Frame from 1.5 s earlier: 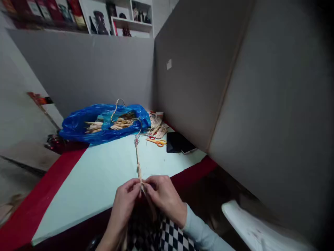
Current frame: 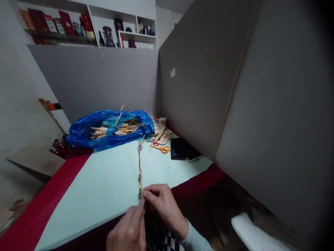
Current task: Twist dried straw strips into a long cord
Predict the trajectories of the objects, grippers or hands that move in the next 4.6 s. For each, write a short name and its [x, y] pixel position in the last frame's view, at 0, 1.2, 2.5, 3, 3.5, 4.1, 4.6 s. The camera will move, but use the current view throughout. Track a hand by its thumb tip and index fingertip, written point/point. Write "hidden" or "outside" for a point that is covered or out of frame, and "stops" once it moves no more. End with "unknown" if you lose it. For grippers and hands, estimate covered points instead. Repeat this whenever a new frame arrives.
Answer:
left hand: [140, 213]/[146, 201] [149, 194]/[149, 195] [143, 225]/[149, 207] [150, 192]/[152, 195] [149, 198]/[150, 200] [145, 197]/[147, 195] [141, 202]/[140, 205]
right hand: [142, 191]/[140, 201] [149, 211]/[143, 208] [144, 195]/[141, 212] [147, 191]/[142, 209] [152, 206]/[147, 209] [143, 196]/[140, 202] [144, 199]/[142, 213]

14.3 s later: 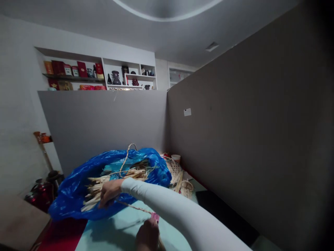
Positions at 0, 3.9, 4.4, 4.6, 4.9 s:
twisted straw cord: [128, 205] [166, 177] [168, 174] [163, 168] [156, 159]
right hand: [98, 208]/[102, 203] [159, 146]/[159, 145] [168, 169]/[169, 166] unknown

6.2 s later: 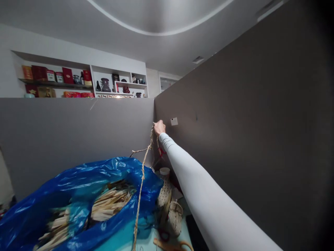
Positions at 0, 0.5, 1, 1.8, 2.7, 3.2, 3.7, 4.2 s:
twisted straw cord: [146, 153] [130, 144] [122, 154] [125, 161] [126, 173] [116, 174] [137, 170] [128, 171]
red pipe cleaner: [161, 151] [156, 145] [160, 166] [165, 187] [142, 194] [133, 196] [160, 221] [140, 206]
right hand: [151, 123]/[153, 122] [134, 118]/[135, 120] [128, 126]/[134, 132] [123, 143]/[129, 149] [149, 196]/[148, 198] [147, 197]/[149, 205] [147, 196]/[149, 205] [144, 201]/[148, 210]

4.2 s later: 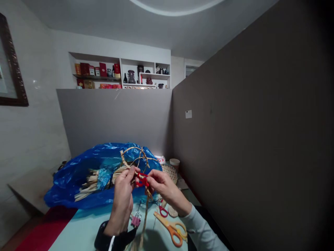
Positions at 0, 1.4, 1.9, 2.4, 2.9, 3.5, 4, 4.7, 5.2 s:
twisted straw cord: [137, 152] [154, 166] [155, 166] [155, 166] [157, 168] [159, 169] [160, 167] stops
red pipe cleaner: [142, 181] [154, 171] [153, 174] [152, 176] [151, 178] [157, 183] [154, 183] [156, 189] [162, 191]
left hand: [137, 164]/[139, 170] [152, 172]/[154, 170] [154, 174]/[154, 176] [152, 174]/[151, 178] [152, 179]/[152, 178] [153, 174]/[154, 176] [152, 177]/[156, 177] [159, 178]/[156, 176] [161, 178]/[158, 177]
right hand: [145, 177]/[149, 185] [160, 166]/[159, 169] [155, 171]/[156, 171] [154, 173]/[154, 173] [152, 173]/[155, 175] [155, 172]/[157, 175] [155, 171]/[156, 176] [155, 168]/[157, 174] [158, 165]/[160, 171]

